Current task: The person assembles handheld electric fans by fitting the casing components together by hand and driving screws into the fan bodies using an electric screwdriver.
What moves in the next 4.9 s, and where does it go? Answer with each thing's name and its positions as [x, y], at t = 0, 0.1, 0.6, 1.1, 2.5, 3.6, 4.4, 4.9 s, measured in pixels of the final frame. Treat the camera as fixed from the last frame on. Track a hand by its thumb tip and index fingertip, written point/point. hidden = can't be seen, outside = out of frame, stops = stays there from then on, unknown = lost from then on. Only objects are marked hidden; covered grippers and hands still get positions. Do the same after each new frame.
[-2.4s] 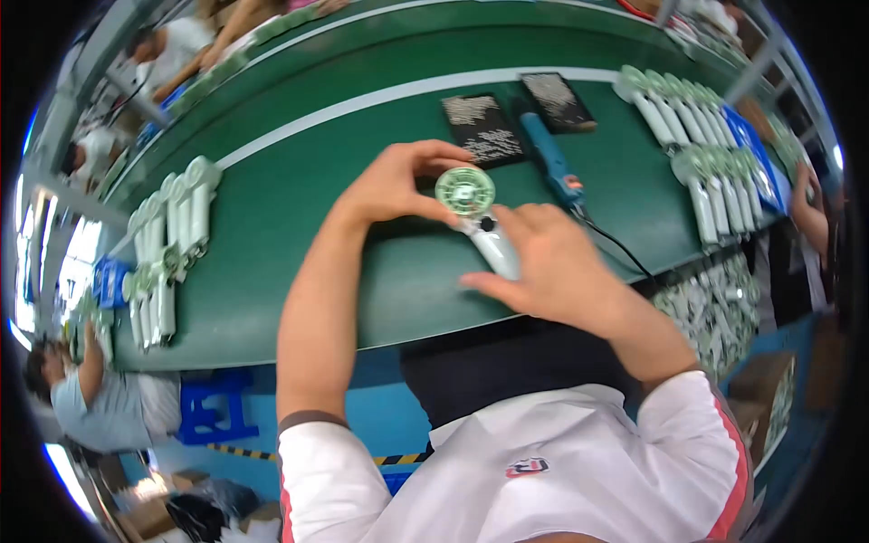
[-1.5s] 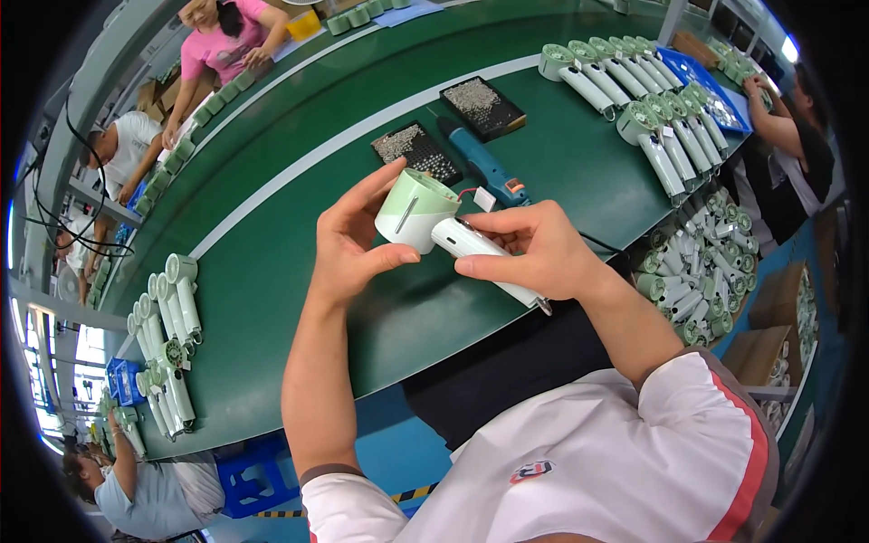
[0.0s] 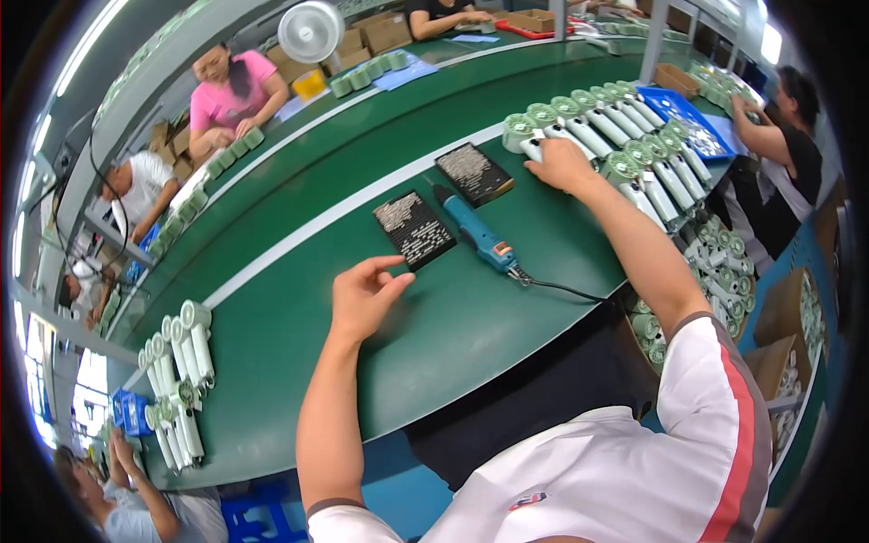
white and mint-green handheld fan: [200, 341] [200, 341] [200, 341] [196, 343] [329, 224] [358, 292] [364, 304] [360, 300]
left hand: [406, 279]/[400, 259] [410, 279]/[405, 261] [417, 276]/[409, 260] [223, 284]/[212, 291] [335, 229]/[343, 225] [397, 316]/[390, 265] [417, 317]/[395, 269] [419, 313]/[400, 270]
right hand: [530, 165]/[544, 156] [531, 167]/[550, 159] [470, 160]/[484, 153] [479, 184]/[487, 186] [399, 270]/[377, 212] [422, 303]/[409, 271] [422, 305]/[418, 269] [425, 308]/[423, 276]

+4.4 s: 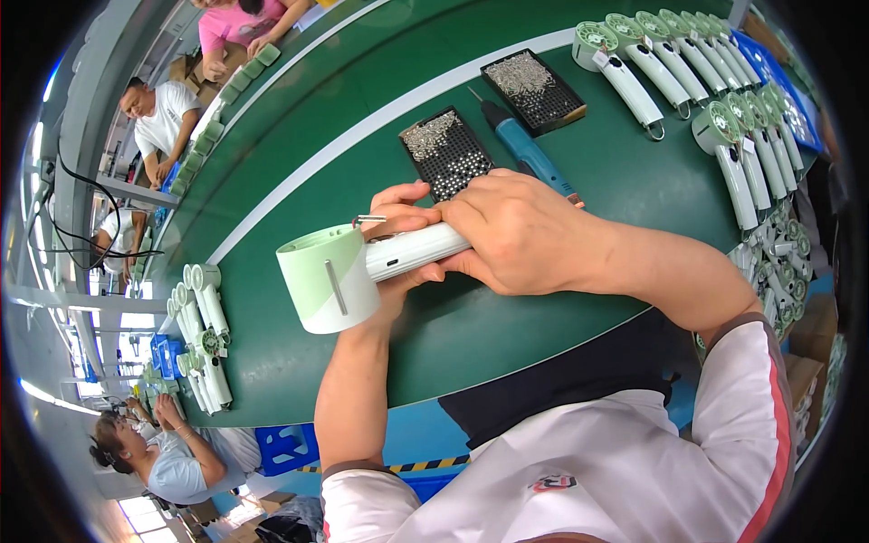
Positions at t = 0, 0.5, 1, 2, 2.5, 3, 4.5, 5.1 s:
white and mint-green handheld fan: [384, 261] [378, 255] [370, 230] [370, 203] [367, 210] [354, 217] [371, 175] [330, 196]
left hand: [447, 290]/[422, 223] [448, 290]/[428, 226] [435, 272]/[419, 217] [382, 249]/[415, 207] [414, 253]/[438, 186] [408, 259]/[447, 193] [398, 206]/[429, 196] [365, 214]/[391, 187]
right hand: [456, 267]/[454, 221] [460, 271]/[460, 232] [440, 268]/[455, 231] [437, 239]/[440, 280] [456, 208]/[447, 299] [460, 205]/[462, 308] [466, 229]/[464, 184] [451, 255]/[422, 200]

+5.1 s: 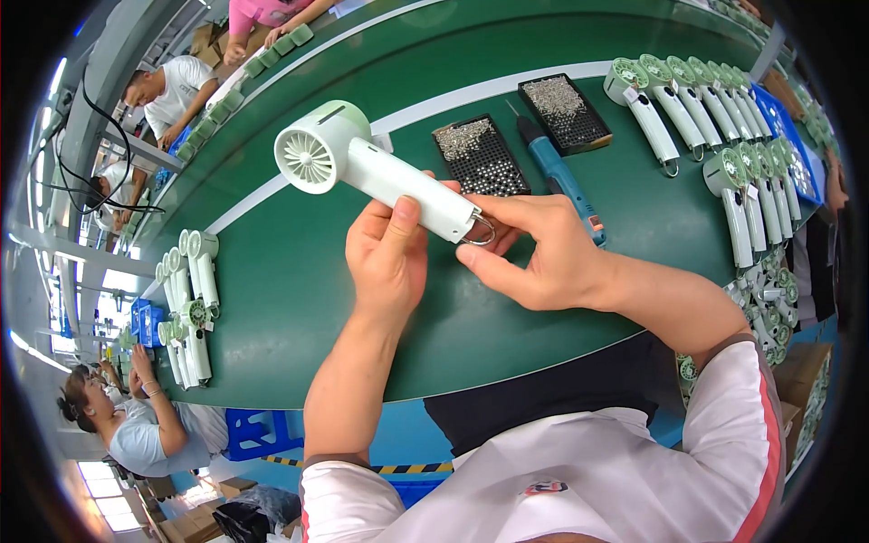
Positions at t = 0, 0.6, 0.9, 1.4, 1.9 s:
white and mint-green handheld fan: [377, 172] [381, 208] [378, 215] [385, 177] [374, 139]
left hand: [401, 199]/[427, 179] [431, 258]/[448, 186] [437, 273]/[444, 210] [412, 214]/[434, 192] [390, 138]/[404, 152]
right hand: [478, 253]/[459, 196] [466, 264]/[480, 227] [463, 282]/[477, 239] [484, 242]/[498, 216] [565, 172]/[538, 159]

